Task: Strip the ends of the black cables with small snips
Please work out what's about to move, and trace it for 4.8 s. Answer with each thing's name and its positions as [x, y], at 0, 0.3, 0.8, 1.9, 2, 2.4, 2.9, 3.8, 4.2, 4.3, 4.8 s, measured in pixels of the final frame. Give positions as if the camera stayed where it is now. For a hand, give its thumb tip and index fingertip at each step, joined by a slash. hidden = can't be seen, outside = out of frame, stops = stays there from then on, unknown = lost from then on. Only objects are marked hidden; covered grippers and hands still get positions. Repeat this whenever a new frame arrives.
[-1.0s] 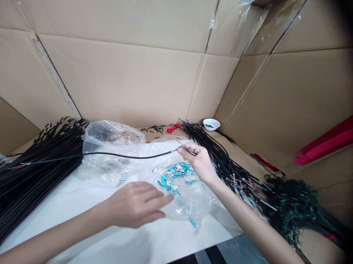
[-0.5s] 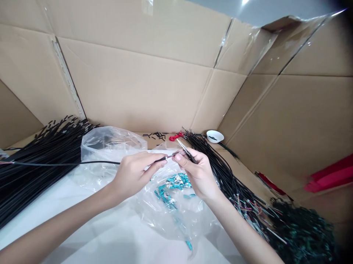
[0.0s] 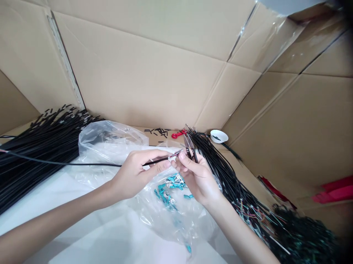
black cable: [85, 164] [85, 165] [85, 168] [85, 164] [85, 165] [82, 169] [84, 169] [80, 169] [83, 169] [84, 169] [84, 164]
small black thread snips: [191, 149] [188, 150] [187, 152] [182, 154] [181, 154] [185, 153] [187, 152] [182, 159] [187, 154] [188, 153] [191, 156]
left hand: [170, 162]/[176, 158] [172, 160]/[188, 158] [169, 161]/[178, 154] [166, 161]/[174, 166] [167, 164]/[173, 166] [166, 155]/[163, 156] [167, 155]/[164, 155] [163, 165]/[166, 167] [169, 168]/[167, 154] [167, 165]/[165, 156] [165, 161]/[164, 167]
right hand: [178, 153]/[183, 163] [176, 156]/[181, 168] [175, 158]/[178, 163] [170, 158]/[177, 169] [170, 158]/[177, 170] [173, 158]/[178, 167] [175, 155]/[177, 163] [170, 161]/[174, 171] [175, 157]/[176, 164] [176, 156]/[177, 163] [174, 160]/[180, 160]

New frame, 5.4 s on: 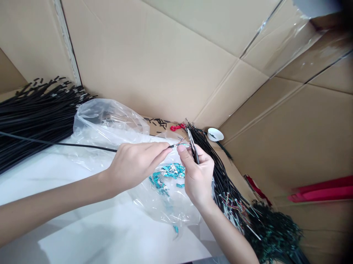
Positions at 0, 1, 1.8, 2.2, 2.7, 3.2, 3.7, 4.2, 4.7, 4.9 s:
black cable: [84, 146] [80, 155] [85, 161] [80, 172] [82, 164] [76, 166] [55, 174] [66, 171] [80, 169] [82, 169]
small black thread snips: [194, 147] [192, 152] [193, 148] [192, 146] [191, 150] [188, 149] [190, 148] [198, 154] [189, 158] [187, 157]
left hand: [168, 150]/[163, 156] [169, 151]/[166, 158] [171, 149]/[173, 155] [173, 148]/[174, 150] [170, 150]/[170, 153] [173, 151]/[171, 159] [172, 148]/[169, 157] [168, 146]/[162, 160] stops
right hand: [179, 146]/[178, 149] [178, 154]/[176, 153] [178, 155]/[182, 161] [179, 151]/[179, 155] [178, 152]/[179, 159] [176, 154]/[179, 160] [176, 152]/[181, 160] [202, 150]/[193, 156] [194, 160]/[192, 172] [192, 160]/[192, 173]

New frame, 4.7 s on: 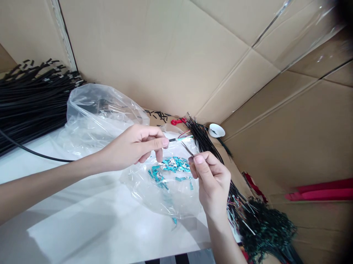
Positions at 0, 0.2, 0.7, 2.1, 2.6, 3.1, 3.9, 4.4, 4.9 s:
black cable: [70, 161] [72, 161] [75, 162] [85, 157] [83, 161] [82, 170] [85, 164] [84, 169] [72, 166]
small black thread snips: [191, 153] [188, 152] [188, 153] [190, 154] [202, 152] [202, 154] [199, 157] [201, 160] [202, 157]
left hand: [169, 142]/[163, 155] [170, 142]/[164, 156] [170, 145]/[165, 158] [171, 147]/[165, 159] [169, 144]/[164, 159] [173, 150]/[168, 163] [173, 157]/[166, 168] [169, 155]/[162, 173] [170, 158]/[155, 177]
right hand: [196, 156]/[193, 168] [194, 155]/[193, 169] [194, 154]/[196, 171] [194, 155]/[197, 173] [206, 153]/[200, 166] [187, 149]/[186, 155] [184, 152]/[184, 153] [184, 155]/[186, 157] [183, 156]/[185, 157]

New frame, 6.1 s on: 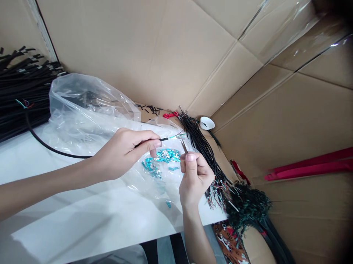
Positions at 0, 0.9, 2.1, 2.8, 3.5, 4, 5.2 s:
black cable: [85, 157] [85, 157] [84, 158] [81, 159] [70, 158] [71, 158] [83, 159]
small black thread snips: [185, 150] [177, 149] [177, 148] [181, 148] [187, 147] [177, 139] [175, 143]
left hand: [157, 142]/[156, 156] [157, 143]/[156, 159] [159, 143]/[157, 159] [159, 142]/[157, 160] [159, 134]/[157, 150] [159, 135]/[158, 150] [156, 138]/[158, 150]
right hand: [188, 153]/[181, 162] [180, 151]/[174, 159] [180, 151]/[173, 160] [184, 152]/[176, 160] [189, 149]/[178, 151] [177, 146]/[173, 150] [176, 150]/[169, 152]

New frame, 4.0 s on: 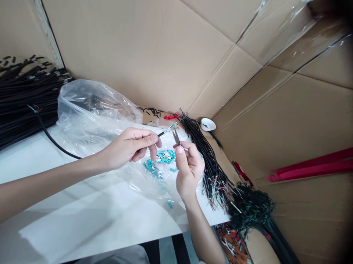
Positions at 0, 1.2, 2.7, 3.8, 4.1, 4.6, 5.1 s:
black cable: [79, 158] [89, 158] stops
right hand: [177, 147]/[173, 151] [177, 150]/[170, 153] [177, 151]/[172, 156] [177, 149]/[172, 159] stops

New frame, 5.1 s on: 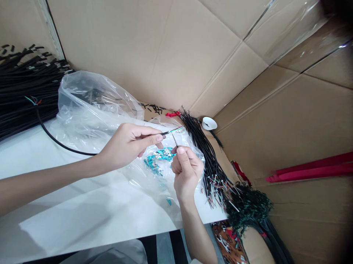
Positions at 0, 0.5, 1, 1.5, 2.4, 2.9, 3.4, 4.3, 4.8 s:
black cable: [90, 154] [90, 154] [89, 155] [85, 153] [57, 150] [80, 157] [83, 159] [89, 161] [87, 163]
small black thread snips: [176, 143] [176, 143] [176, 143] [177, 145] [185, 155] [190, 155] [187, 152] [190, 153] [189, 157]
left hand: [161, 138]/[162, 148] [161, 138]/[162, 147] [161, 138]/[161, 149] [160, 138]/[158, 149] [163, 145]/[156, 156] [165, 149]/[162, 161] [166, 150]/[156, 165] [163, 157]/[162, 156] [149, 155]/[154, 160]
right hand: [180, 146]/[172, 157] [179, 146]/[172, 156] [179, 148]/[173, 156] [180, 147]/[176, 157] [186, 161]/[182, 165] [182, 152]/[181, 153] [174, 147]/[174, 157] [175, 151]/[178, 161] [171, 154]/[174, 159]

